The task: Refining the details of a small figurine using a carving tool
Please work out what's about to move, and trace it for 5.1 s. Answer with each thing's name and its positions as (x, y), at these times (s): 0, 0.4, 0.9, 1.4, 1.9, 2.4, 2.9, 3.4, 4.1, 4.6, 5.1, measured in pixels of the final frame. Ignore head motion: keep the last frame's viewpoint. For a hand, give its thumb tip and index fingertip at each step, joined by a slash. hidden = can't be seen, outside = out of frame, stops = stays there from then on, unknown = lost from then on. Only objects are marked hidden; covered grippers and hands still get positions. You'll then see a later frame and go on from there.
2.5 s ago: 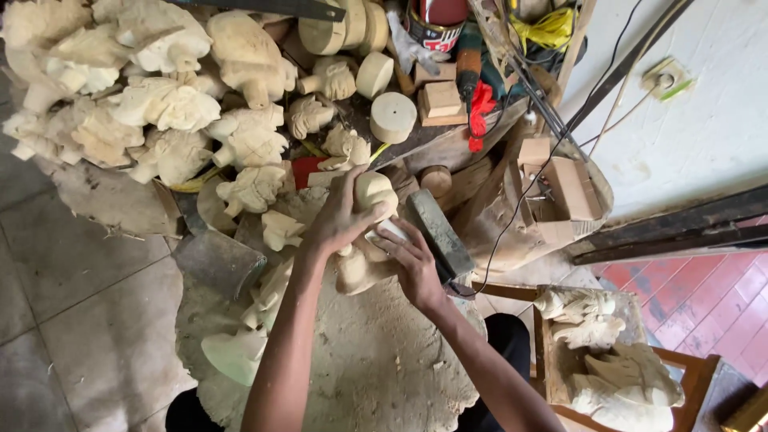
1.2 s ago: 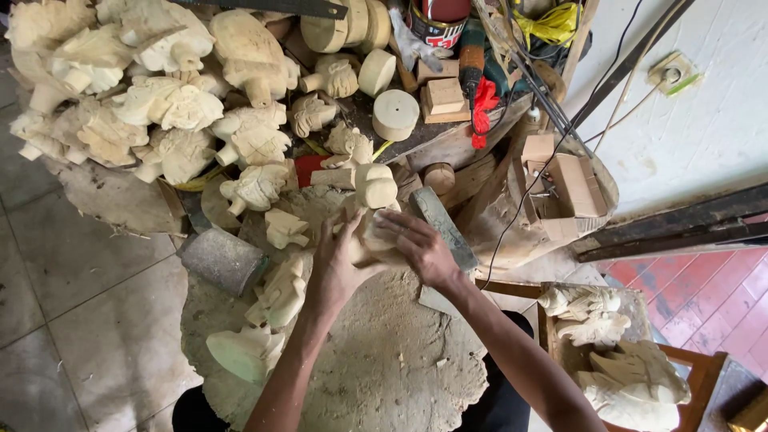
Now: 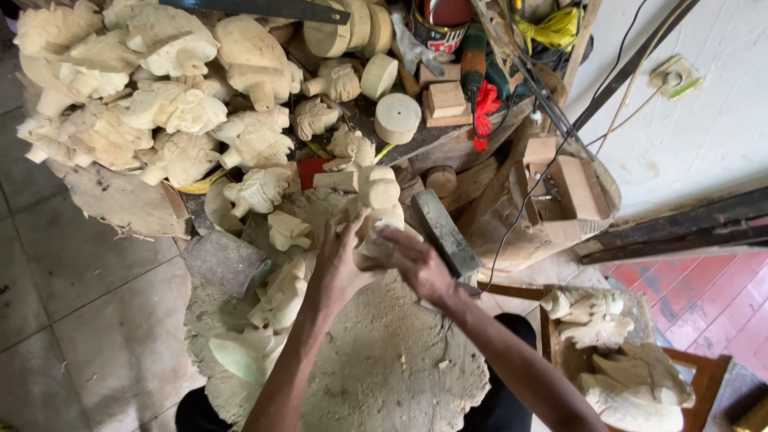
small piece of sandpaper: (380, 234) (401, 221) (441, 209) (392, 227) (386, 226) (387, 222) (382, 236) (393, 229) (382, 227) (394, 224) hidden
left hand: (385, 272)/(362, 203) (381, 269)/(357, 207) (378, 278)/(360, 210) (386, 270)/(364, 204) (393, 264)/(358, 211) (394, 264)/(362, 213) (389, 266)/(358, 217) (395, 272)/(360, 224) (392, 265)/(361, 214) (390, 271)/(358, 221) (389, 270)/(356, 220)
right hand: (397, 233)/(387, 221) (381, 239)/(377, 222) (463, 213)/(453, 204) (398, 240)/(387, 227) (387, 242)/(380, 240) (384, 240)/(386, 234) (390, 246)/(382, 239) (395, 240)/(387, 230) (386, 247)/(380, 245) (399, 240)/(391, 239) (401, 232)/(401, 230)

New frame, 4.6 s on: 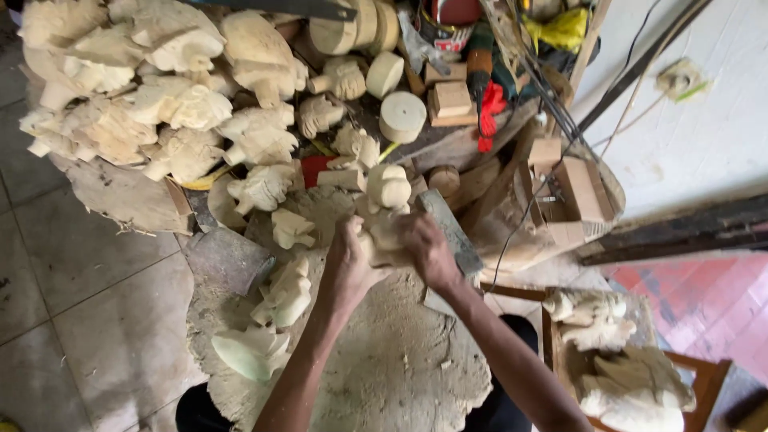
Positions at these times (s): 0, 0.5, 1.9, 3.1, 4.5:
small piece of sandpaper: (400, 224) hidden (406, 223) (397, 215) (417, 220)
right hand: (404, 241)/(395, 239) (406, 232)/(406, 230) (413, 238)/(399, 227) (408, 226)/(398, 220) (426, 225)/(410, 221)

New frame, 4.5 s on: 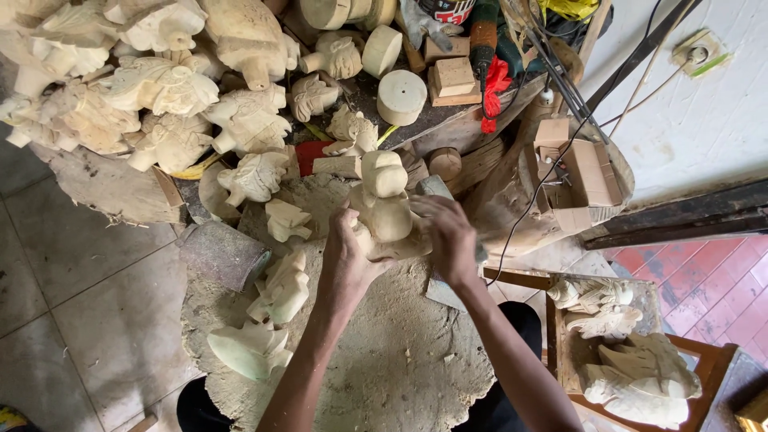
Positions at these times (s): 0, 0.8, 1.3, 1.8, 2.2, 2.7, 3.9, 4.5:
pale wooden figurine with rounded head: (386, 210) (384, 211) (381, 210) (374, 214) (375, 215) (371, 218) stops
small piece of sandpaper: (418, 210) (405, 203) (434, 192) (443, 205) (411, 209) (397, 217) (397, 210) (387, 216)
left hand: (393, 264)/(358, 213) (395, 265)/(357, 214) (383, 267)/(345, 207) (380, 275)/(339, 214) (372, 274)/(340, 209) (396, 261)/(345, 173) (392, 253)/(342, 187) (390, 252)/(339, 186)
right hand: (427, 216)/(411, 211) (401, 223)/(401, 207) (436, 213)/(426, 199) (454, 218)/(439, 209) (413, 220)/(399, 213) (402, 229)/(389, 222) (402, 228)/(388, 220) (393, 238)/(381, 229)

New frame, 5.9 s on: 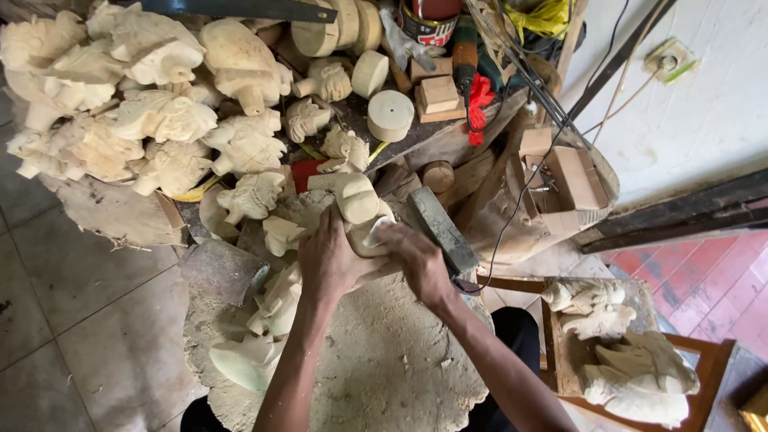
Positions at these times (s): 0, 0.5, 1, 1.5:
small piece of sandpaper: (379, 230) (406, 211) (432, 204) (441, 206)
right hand: (382, 246)/(371, 237) (411, 219)/(401, 214) (453, 210)/(441, 203) (463, 210)/(456, 208)

